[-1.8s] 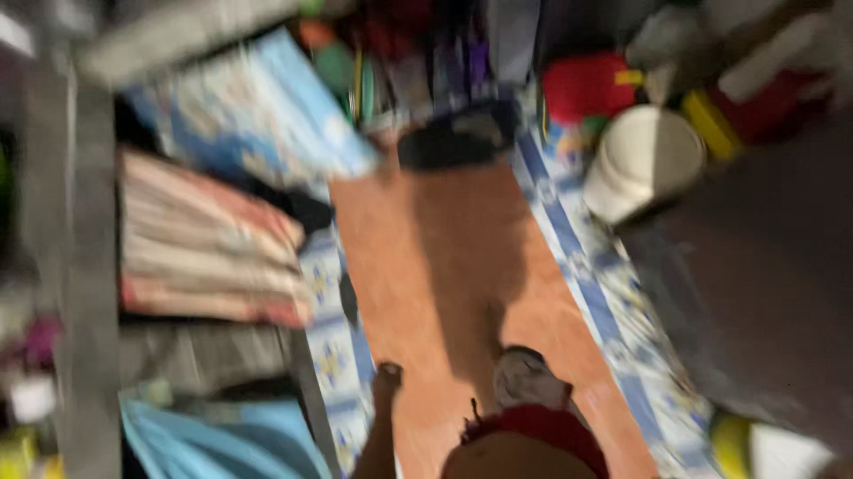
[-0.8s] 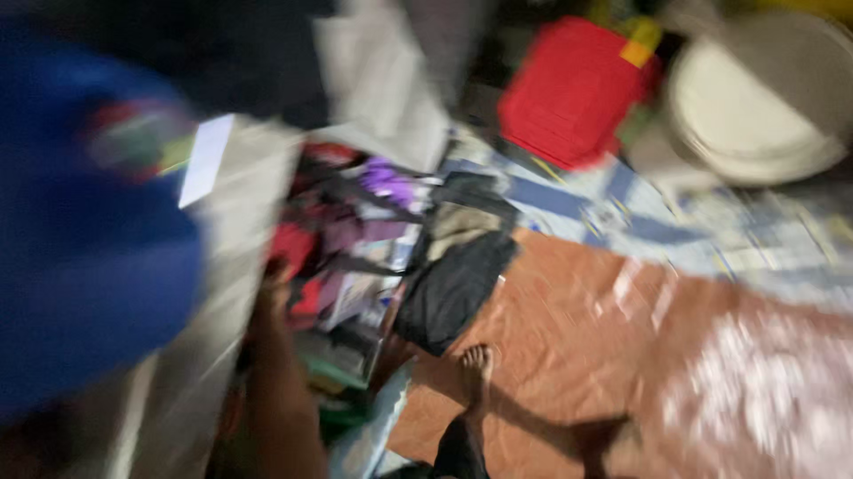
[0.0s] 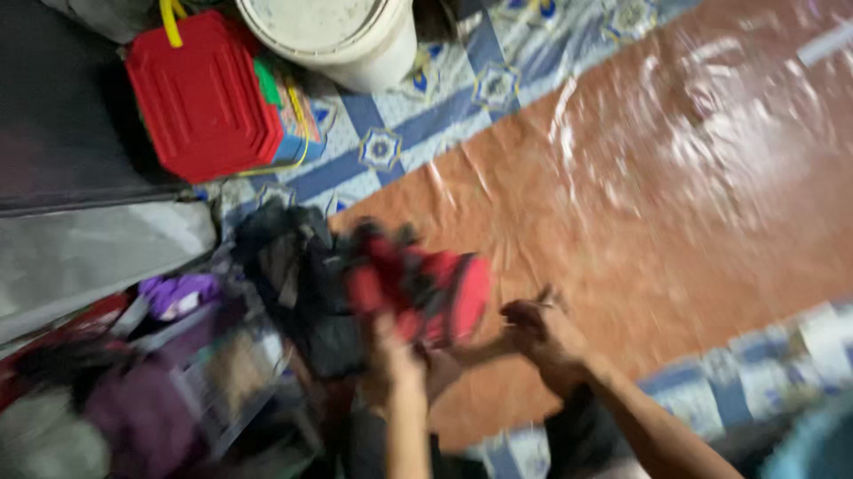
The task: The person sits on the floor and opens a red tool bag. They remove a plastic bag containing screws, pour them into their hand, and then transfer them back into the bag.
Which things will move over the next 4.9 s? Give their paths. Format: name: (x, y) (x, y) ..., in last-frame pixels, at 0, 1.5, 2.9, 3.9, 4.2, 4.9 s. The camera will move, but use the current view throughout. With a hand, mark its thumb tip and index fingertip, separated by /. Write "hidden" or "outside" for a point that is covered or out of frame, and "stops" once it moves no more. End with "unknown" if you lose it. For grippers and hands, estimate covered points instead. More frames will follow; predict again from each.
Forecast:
red tool bag with black straps: (420, 290) (473, 252) (496, 245) (481, 268) stops
left hand: (504, 273)/(497, 258) (396, 241)/(385, 213) (466, 311)/(467, 282) (466, 295)/(475, 289) (472, 285)/(479, 279) (475, 283)/(470, 276)
right hand: (515, 330)/(510, 312) (547, 303)/(564, 297) (511, 299)/(515, 298) (506, 367)/(498, 354) (493, 366)/(494, 331) (480, 371)/(482, 341)

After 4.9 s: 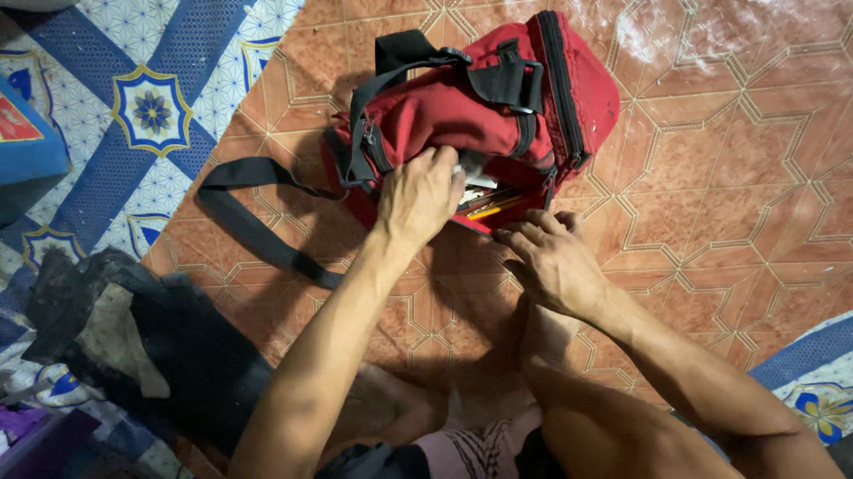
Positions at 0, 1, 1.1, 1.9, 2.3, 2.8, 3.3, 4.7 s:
left hand: (460, 170)/(450, 163) (475, 179)/(467, 165) (473, 168)/(467, 164) (433, 190)/(444, 170) (443, 218)/(448, 171) (463, 213)/(449, 173) (439, 181)/(445, 163) (446, 197)/(450, 184)
right hand: (507, 266)/(499, 231) (501, 232)/(500, 212) (513, 243)/(516, 219) (515, 261)/(490, 232) (496, 248)/(486, 229) (491, 251)/(486, 234) (488, 252)/(484, 227) (498, 261)/(499, 226)

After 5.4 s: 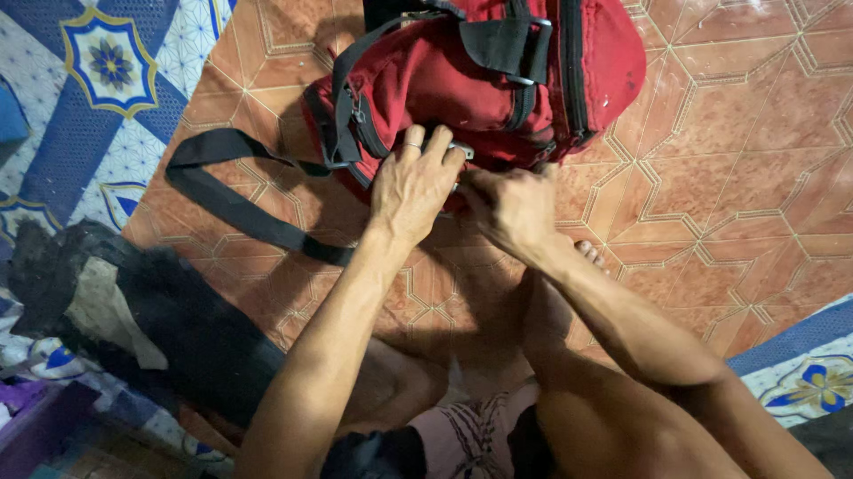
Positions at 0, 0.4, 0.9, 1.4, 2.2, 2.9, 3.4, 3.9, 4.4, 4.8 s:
red tool bag with black straps: (477, 87) (474, 82) (473, 91) (475, 87) (477, 86) (469, 89) (446, 93) (464, 85) (455, 86) (444, 94)
flat silvery hardware packet: hidden hidden hidden hidden (481, 169) (412, 188) (423, 194) hidden hidden hidden
left hand: (444, 171)/(455, 151) (441, 168)/(448, 149) (442, 148)/(447, 137) (441, 163)/(456, 145) (466, 175)/(465, 160) (381, 204)/(391, 173) (337, 213)/(340, 190) (559, 160)/(534, 137) (469, 205)/(464, 199) (357, 235)/(341, 231)
right hand: (466, 188)/(467, 180) (455, 189)/(459, 166) (505, 223)/(505, 201) (515, 261)/(512, 246) (517, 262)/(511, 247) (450, 194)/(444, 174) (435, 213)/(440, 205) (571, 119)/(610, 103) (606, 87)/(619, 98) (606, 83)/(629, 79)

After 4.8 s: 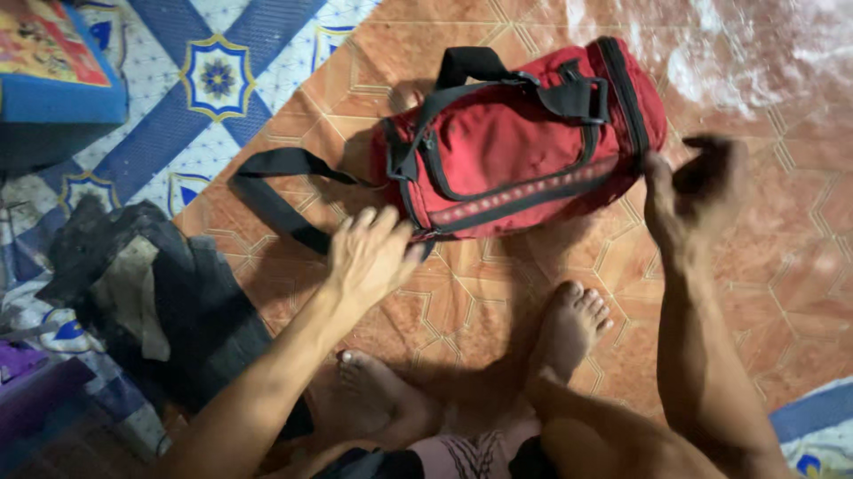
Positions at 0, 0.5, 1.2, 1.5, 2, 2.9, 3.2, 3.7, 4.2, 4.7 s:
red tool bag with black straps: (517, 144) (519, 147) (510, 148) (505, 144) (502, 147) (501, 153) (509, 157) (511, 152) (522, 144) (535, 153)
translucent white plastic bag: hidden hidden hidden hidden hidden hidden (512, 150) (502, 152) (547, 160) (509, 206)
left hand: (416, 247)/(402, 241) (381, 155)/(373, 102) (401, 152)/(425, 127) (393, 154)/(402, 151) (459, 198)/(463, 191) (538, 142)/(535, 126) (525, 87)/(503, 73) (534, 199)/(547, 170) (504, 165)/(496, 146) (510, 250)/(499, 158)
right hand: (648, 159)/(667, 160) (423, 151)/(437, 137) (411, 170)/(433, 156) (431, 222)/(449, 216) (487, 232)/(502, 226) (541, 185)/(551, 174) (582, 220)/(578, 212) (576, 231)/(579, 203) (578, 211)/(586, 194) (542, 293)/(545, 233)

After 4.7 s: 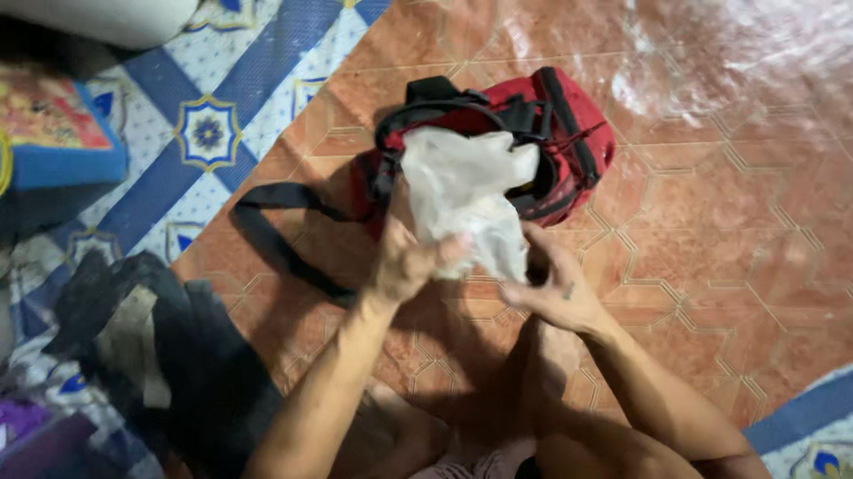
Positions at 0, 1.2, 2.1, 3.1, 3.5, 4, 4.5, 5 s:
translucent white plastic bag: (464, 202) (649, 307) (636, 299) (654, 296) (658, 294) (629, 304) (638, 286) (662, 291)
small yellowish bag of screws: hidden hidden hidden hidden (650, 247) (611, 239) stops
left hand: (463, 237)/(447, 158) (585, 309)/(622, 262) (580, 285)/(602, 273) (628, 286)/(621, 287) (644, 215)/(647, 226) (581, 184)/(601, 200) (576, 178)/(591, 193) (562, 181)/(594, 200)
right hand: (509, 283)/(506, 228) (603, 314)/(582, 283) (607, 319)/(584, 291) (679, 308)/(659, 290) (686, 312)/(669, 293) (692, 310)/(682, 308) (695, 315)/(687, 314) (706, 331)/(693, 318)

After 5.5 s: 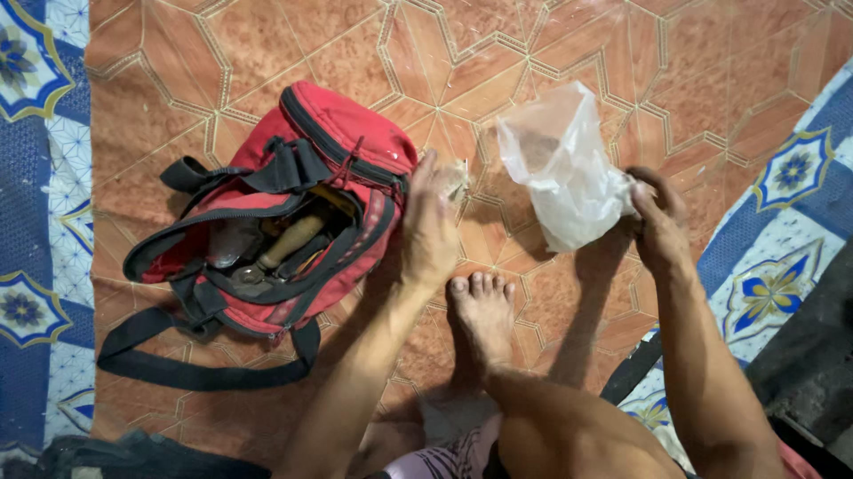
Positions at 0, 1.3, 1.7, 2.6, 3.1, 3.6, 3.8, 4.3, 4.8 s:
tiny silvery packet: hidden (466, 179) (477, 162) (477, 162) (477, 162) (477, 162) (477, 162) (462, 209) hidden
left hand: (454, 196)/(446, 165) (448, 203)/(432, 170) (446, 204)/(431, 157) (445, 228)/(431, 182) (435, 228)/(435, 193) (432, 226)/(433, 195) (436, 228)/(434, 196) (436, 211)/(434, 193) (442, 222)/(436, 212)
right hand: (636, 188)/(634, 171) (472, 190)/(473, 174) (473, 207)/(472, 178) (516, 235)/(502, 182) (530, 249)/(531, 223) (462, 226)/(467, 214) (479, 206)/(478, 181) (469, 212)/(472, 203) (455, 199)/(470, 192)

